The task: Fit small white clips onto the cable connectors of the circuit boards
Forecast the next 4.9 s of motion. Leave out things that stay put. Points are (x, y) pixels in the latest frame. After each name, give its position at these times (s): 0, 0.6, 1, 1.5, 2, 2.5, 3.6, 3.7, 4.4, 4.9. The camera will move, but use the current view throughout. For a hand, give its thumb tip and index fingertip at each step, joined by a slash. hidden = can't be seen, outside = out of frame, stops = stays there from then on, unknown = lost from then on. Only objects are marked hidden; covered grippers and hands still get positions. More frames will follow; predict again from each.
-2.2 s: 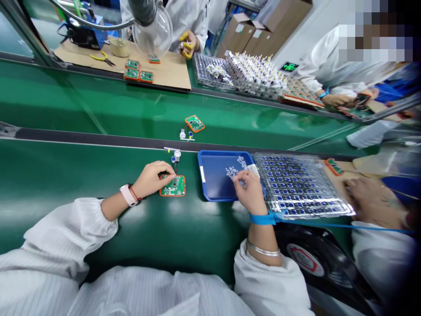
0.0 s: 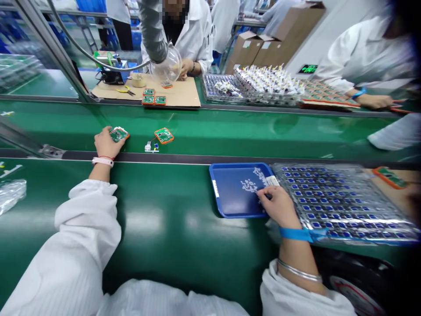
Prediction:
green circuit board in orange frame with cables: (119, 135) (39, 140) stops
green circuit board in orange frame with cables: (164, 135) (156, 138) (179, 190) (181, 210) (181, 209) (182, 206) (182, 206) (182, 206) (178, 207) (177, 208)
left hand: (127, 139)/(113, 128) (152, 138)/(148, 142) (174, 181)/(173, 177) (185, 201)/(186, 203) (184, 200)/(184, 204) (183, 197)/(183, 184) (182, 195)/(183, 187) (182, 195)/(183, 187) (182, 192)/(182, 192) (185, 198)/(185, 201)
right hand: (258, 192)/(259, 196) (259, 190)/(258, 193) (216, 197)/(214, 201) (189, 201)/(188, 206) (188, 201)/(187, 207) (263, 189)/(264, 193) (257, 178)/(255, 180) (252, 173)/(251, 175) (220, 181)/(219, 184) (188, 199)/(188, 203)

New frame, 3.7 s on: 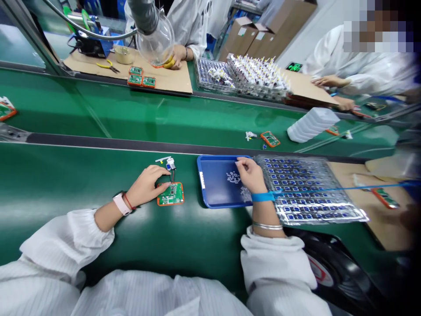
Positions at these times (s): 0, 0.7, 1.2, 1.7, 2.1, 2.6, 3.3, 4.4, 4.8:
green circuit board in orange frame with cables: (170, 194) (166, 196) (165, 196) (167, 195) (168, 197) (174, 190) (130, 117) (97, 114) (97, 114)
green circuit board in orange frame with cables: (270, 139) (270, 139) (270, 139) (270, 139) (270, 139) (270, 139) (270, 139) (177, 129) (167, 126)
left hand: (170, 184)/(171, 176) (170, 181)/(171, 180) (173, 187)/(174, 189) (173, 186)/(174, 189) (171, 185)/(171, 189) (170, 198)/(173, 174) (134, 123)/(126, 113) (158, 125)/(155, 120) (164, 135)/(154, 125)
right hand: (238, 162)/(237, 165) (209, 170)/(208, 173) (177, 187)/(177, 191) (178, 187)/(177, 191) (177, 185)/(178, 191) (241, 169)/(239, 172) (242, 173)/(239, 176) (242, 174)/(239, 177) (247, 172)/(244, 175)

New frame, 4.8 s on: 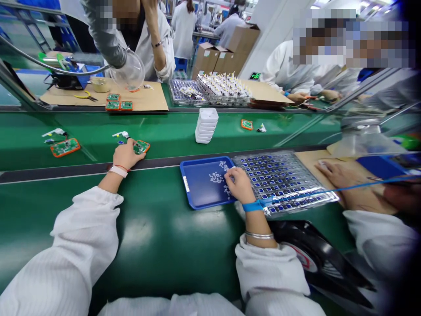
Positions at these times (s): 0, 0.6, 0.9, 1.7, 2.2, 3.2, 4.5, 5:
green circuit board in orange frame with cables: (140, 147) (151, 192) (151, 207) (145, 212) (151, 210) (143, 212) (149, 139) (144, 148)
left hand: (146, 153)/(135, 145) (152, 201)/(152, 183) (155, 219)/(158, 198) (160, 199)/(162, 203) (161, 205)/(157, 203) (163, 200)/(165, 201) (159, 147)/(145, 129) (149, 152)/(143, 139)
right hand: (227, 175)/(226, 178) (225, 180)/(225, 182) (226, 179)/(227, 182) (166, 198)/(166, 204) (217, 176)/(217, 180) (164, 199)/(163, 203) (232, 184)/(232, 186) (228, 190)/(229, 188)

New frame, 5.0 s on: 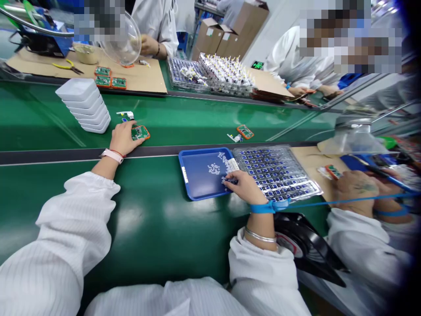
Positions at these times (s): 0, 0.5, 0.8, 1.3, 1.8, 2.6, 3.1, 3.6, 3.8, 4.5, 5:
green circuit board in orange frame with cables: (139, 133) (132, 134) (107, 135) stops
green circuit board in orange frame with cables: (245, 132) (245, 132) (245, 132) (245, 132) (245, 132) (245, 132) (245, 132) (245, 132) (245, 132) (140, 130) (104, 150)
left hand: (144, 139)/(137, 124) (142, 136)/(138, 126) (143, 137)/(139, 128) (143, 138)/(140, 130) (143, 138)/(140, 130) (143, 138)/(140, 131) (143, 138)/(140, 132) (161, 137)/(159, 132) (183, 142)/(178, 133) (139, 125)/(132, 121) (146, 157)/(141, 138)
right hand: (225, 182)/(225, 180) (224, 181)/(224, 184) (224, 181)/(224, 186) (214, 175)/(214, 178) (218, 177)/(212, 176) (219, 178)/(212, 177) (217, 177)/(211, 177) (215, 175)/(215, 177) (215, 175)/(215, 178) (216, 175)/(216, 179) (206, 174)/(205, 178)

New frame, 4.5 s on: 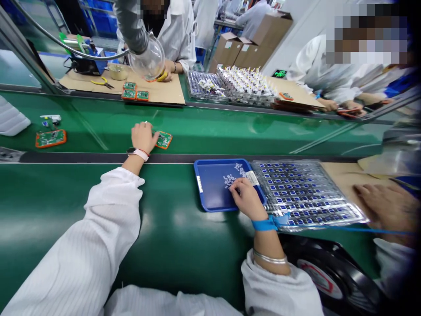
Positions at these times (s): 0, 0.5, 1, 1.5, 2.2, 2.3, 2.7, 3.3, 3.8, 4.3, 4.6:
green circuit board in orange frame with cables: (163, 140) (152, 156) (160, 207) (161, 208) (169, 204) (169, 203) (166, 204) (164, 207) (166, 206) (155, 154) (150, 117)
left hand: (158, 133)/(151, 129) (162, 163)/(159, 146) (171, 209)/(173, 198) (170, 196)/(171, 200) (169, 198)/(173, 190) (169, 198)/(172, 190) (170, 196)/(172, 192) (171, 196)/(173, 200) (173, 208)/(172, 192) (148, 158)/(144, 148) (155, 125)/(141, 112)
right hand: (231, 187)/(231, 191) (221, 185)/(220, 189) (176, 194)/(174, 197) (176, 196)/(175, 201) (233, 185)/(233, 188) (230, 185)/(230, 189) (225, 185)/(224, 189) (176, 196)/(176, 201) (184, 194)/(182, 199) (227, 185)/(226, 188) (228, 186)/(226, 188)

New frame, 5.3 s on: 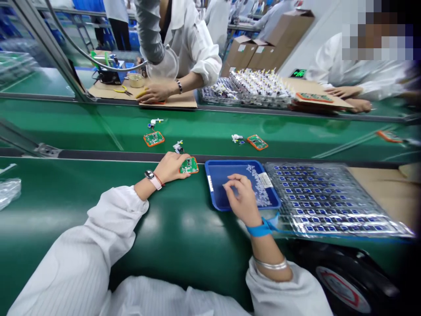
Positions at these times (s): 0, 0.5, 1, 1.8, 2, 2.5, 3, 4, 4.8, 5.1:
green circuit board in orange frame with cables: (188, 166) (180, 202) (179, 203) (184, 202) (183, 202) (182, 203) (180, 203) (138, 134) (116, 139) (116, 139)
green circuit board in orange frame with cables: (257, 142) (257, 142) (257, 142) (257, 142) (257, 142) (257, 142) (257, 142) (257, 142) (167, 138) (178, 181)
left hand: (190, 175)/(189, 158) (184, 202)/(185, 195) (181, 193)/(182, 197) (186, 216)/(184, 197) (186, 217)/(186, 195) (189, 196)/(190, 198) (184, 195)/(185, 200) (146, 141)/(135, 125) (167, 140)/(165, 145) (174, 171)/(172, 172)
right hand: (226, 186)/(225, 189) (189, 195)/(187, 198) (187, 195)/(186, 200) (251, 186)/(250, 189) (252, 187)/(252, 190) (191, 195)/(190, 199) (189, 197)/(188, 202) (248, 187)/(249, 191) (248, 187)/(248, 190) (236, 184)/(234, 186)

